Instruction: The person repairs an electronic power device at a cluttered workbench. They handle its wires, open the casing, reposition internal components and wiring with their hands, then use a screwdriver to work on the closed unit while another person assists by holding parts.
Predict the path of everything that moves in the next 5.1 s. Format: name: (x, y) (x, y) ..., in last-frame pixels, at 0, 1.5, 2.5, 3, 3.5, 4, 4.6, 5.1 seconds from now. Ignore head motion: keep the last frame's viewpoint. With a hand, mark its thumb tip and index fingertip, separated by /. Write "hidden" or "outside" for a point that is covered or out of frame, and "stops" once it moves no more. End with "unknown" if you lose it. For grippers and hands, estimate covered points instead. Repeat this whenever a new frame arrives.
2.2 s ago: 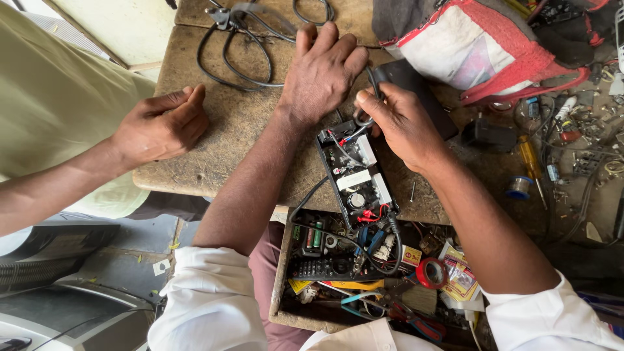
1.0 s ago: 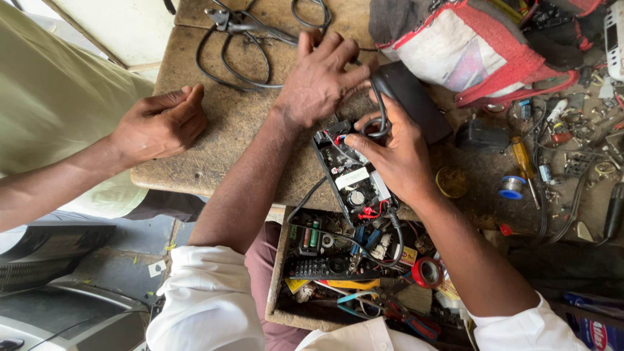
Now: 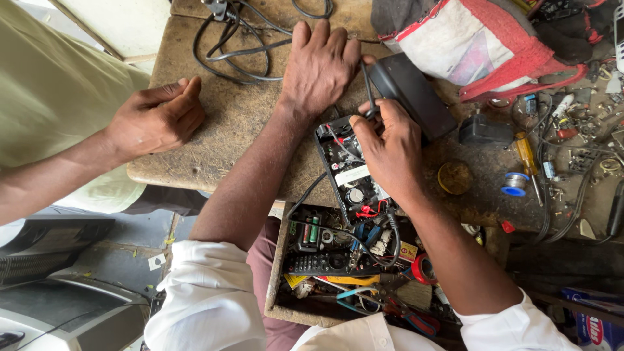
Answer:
black power unit base with circuit board: (353, 172) (355, 173) (353, 177) (361, 175) (362, 175) (361, 174) (357, 184) (356, 186)
dark power cord with plug: (281, 44) (278, 49) (275, 41) (285, 41) (282, 48) (273, 43) (272, 51) (270, 52)
left hand: (378, 49)/(351, 45) (379, 28)/(346, 35) (359, 76)/(364, 41) (385, 47)/(353, 69) (383, 26)/(371, 37) (384, 28)/(355, 43) (362, 104)/(343, 93) (341, 117)/(330, 105)
right hand: (353, 115)/(362, 111) (369, 112)/(357, 119) (373, 109)/(357, 108) (366, 103)/(366, 122) (365, 105)/(380, 125) (362, 106)/(374, 119) (370, 127)/(366, 113) (368, 135)/(362, 124)

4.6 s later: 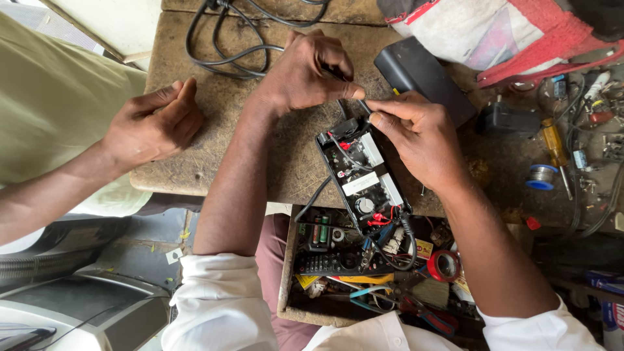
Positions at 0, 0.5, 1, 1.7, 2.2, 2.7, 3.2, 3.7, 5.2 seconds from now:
black power unit base with circuit board: (362, 178) (360, 182) (360, 183) (360, 177) (356, 172) (319, 170) (315, 158) (318, 165) (314, 158)
dark power cord with plug: (271, 47) (269, 49) (269, 42) (260, 38) (271, 76) (253, 79) (330, 76) (361, 87) (370, 88)
left hand: (365, 97)/(346, 87) (344, 111)/(333, 100) (340, 113)/(319, 103) (357, 60)/(347, 36) (414, 216)/(318, 172) (316, 231)/(283, 140) (281, 210)/(293, 125) (341, 201)/(350, 163) (337, 190)/(360, 163)
right hand: (375, 120)/(370, 106) (372, 129)/(365, 118) (367, 134)/(361, 120) (373, 131)/(367, 120) (378, 125)/(373, 118) (388, 149)/(375, 146) (381, 153)/(379, 154) (394, 158)/(380, 160) (378, 170)/(386, 151)

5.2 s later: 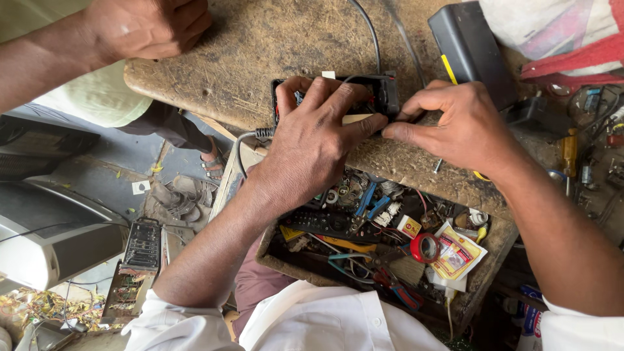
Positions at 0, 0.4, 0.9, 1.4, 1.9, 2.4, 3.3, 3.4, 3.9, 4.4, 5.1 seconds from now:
black power unit base with circuit board: (334, 104) (337, 105) (335, 102) (332, 103) (330, 103) (330, 102) (327, 103) (328, 103) (333, 100) (334, 99) (347, 121)
dark power cord with plug: (408, 44) (427, 39) (430, 28) (423, 33) (427, 32) (422, 32) (417, 33) (417, 33) (424, 30) (424, 30) (427, 13)
left hand: (349, 143)/(381, 118) (353, 143)/(383, 119) (351, 137)/(384, 113) (380, 132)/(382, 110) (377, 127)/(370, 107) (371, 129)/(360, 69) (370, 129)/(353, 78) (373, 130)/(354, 77) (358, 145)/(366, 69) (333, 134)/(314, 29) (360, 173)/(291, 115)
right hand: (391, 134)/(403, 116) (395, 132)/(411, 119) (392, 130)/(401, 120) (393, 130)/(406, 123) (398, 129)/(397, 123) (398, 125)/(397, 111) (386, 137)/(380, 117) (389, 137)/(386, 117) (404, 129)/(414, 83) (383, 170)/(400, 134) (378, 117)/(377, 92)

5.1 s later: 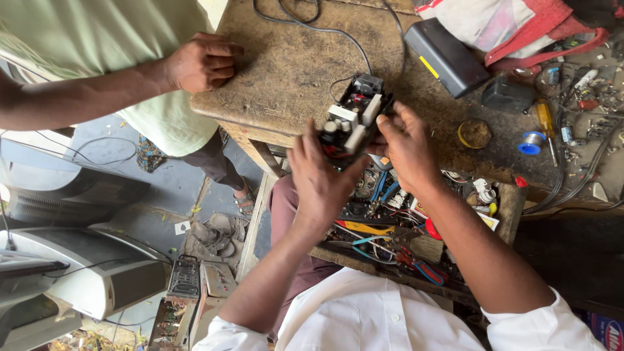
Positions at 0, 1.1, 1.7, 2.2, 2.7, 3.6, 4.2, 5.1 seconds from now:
black power unit base with circuit board: (352, 120) (366, 143) (371, 98) (373, 101) (376, 108) (374, 106) (383, 108) (376, 114)
black casing cover with yellow label: (447, 57) (447, 57) (439, 51) (459, 43) (457, 76) (455, 99) (446, 101) (407, 95)
dark power cord with plug: (398, 29) (363, 27) (349, 16) (343, 15) (349, 20) (351, 17) (361, 17) (355, 18)
left hand: (368, 161)/(307, 118) (333, 123)/(364, 113) (345, 70)/(377, 65) (320, 79)/(375, 66) (328, 88)/(377, 78) (357, 118)/(376, 99) (373, 92)/(400, 79) (340, 76)/(393, 66)
right hand: (377, 113)/(374, 97) (390, 123)/(384, 109) (423, 49)/(446, 18) (451, 53)/(484, 10) (463, 86)/(479, 54) (457, 108)/(472, 79) (448, 112)/(467, 77) (395, 118)/(421, 74)

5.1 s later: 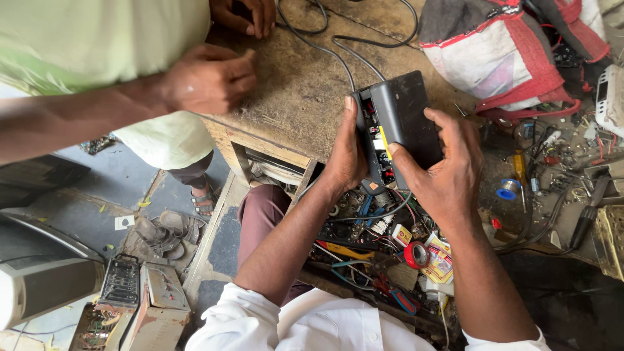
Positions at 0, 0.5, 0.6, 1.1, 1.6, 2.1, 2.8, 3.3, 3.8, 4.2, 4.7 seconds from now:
black power unit base with circuit board: (374, 138) (383, 137) (383, 133) (384, 134) (386, 134) (386, 134) (382, 135) (377, 139) (378, 137) (375, 140) (388, 160)
black casing cover with yellow label: (409, 127) (421, 126) (439, 124) (450, 127) (447, 128) (430, 127) (411, 127) (408, 126) (409, 125) (403, 128) (427, 156)
dark power cord with plug: (369, 42) (369, 44) (370, 42) (371, 44) (365, 61) (378, 72) (378, 73) (366, 42) (367, 41) (367, 44) (342, 51)
left hand: (347, 96)/(396, 96) (343, 99)/(395, 99) (344, 99)/(395, 99) (344, 99)/(395, 99) (345, 102)/(394, 97) (345, 102)/(390, 96) (349, 101)/(403, 102) (352, 101)/(400, 97) (355, 100)/(395, 96) (376, 117)/(383, 99) (434, 197)/(385, 122)
right hand: (396, 147)/(428, 112) (420, 140)/(440, 109) (447, 133)/(450, 108) (484, 130)/(461, 116) (470, 136)/(455, 119) (441, 139)/(440, 114) (407, 143)/(431, 109) (398, 147)/(429, 106) (400, 145)/(427, 102) (402, 155)/(423, 108) (423, 199)/(452, 148)

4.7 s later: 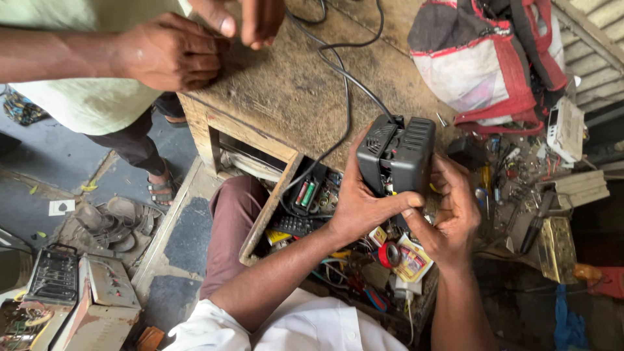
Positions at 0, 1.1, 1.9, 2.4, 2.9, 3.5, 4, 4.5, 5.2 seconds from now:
black power unit base with circuit board: (375, 161) (385, 179) (359, 176) (362, 175) (376, 180) (374, 187) (367, 185) (360, 177) (358, 169)
black casing cover with yellow label: (413, 161) (481, 168) (408, 140) (405, 128) (418, 181) (400, 180) (395, 177) (386, 170) (383, 157)
dark power cord with plug: (341, 46) (345, 64) (334, 66) (337, 64) (337, 66) (337, 67) (337, 67) (361, 117) (340, 103)
left hand: (418, 201)/(374, 124) (358, 146)/(381, 139) (323, 136)/(368, 146) (326, 134)/(370, 144) (344, 139)/(385, 143) (353, 146)/(378, 144) (385, 167)/(374, 147) (391, 159)/(369, 141) (370, 126)/(380, 137)
right hand: (405, 202)/(437, 155) (456, 205)/(501, 139) (429, 164)/(398, 141) (393, 142)/(419, 119) (427, 201)/(435, 156) (405, 201)/(418, 161) (394, 208)/(411, 167) (392, 229)/(407, 174) (379, 218)/(408, 167)

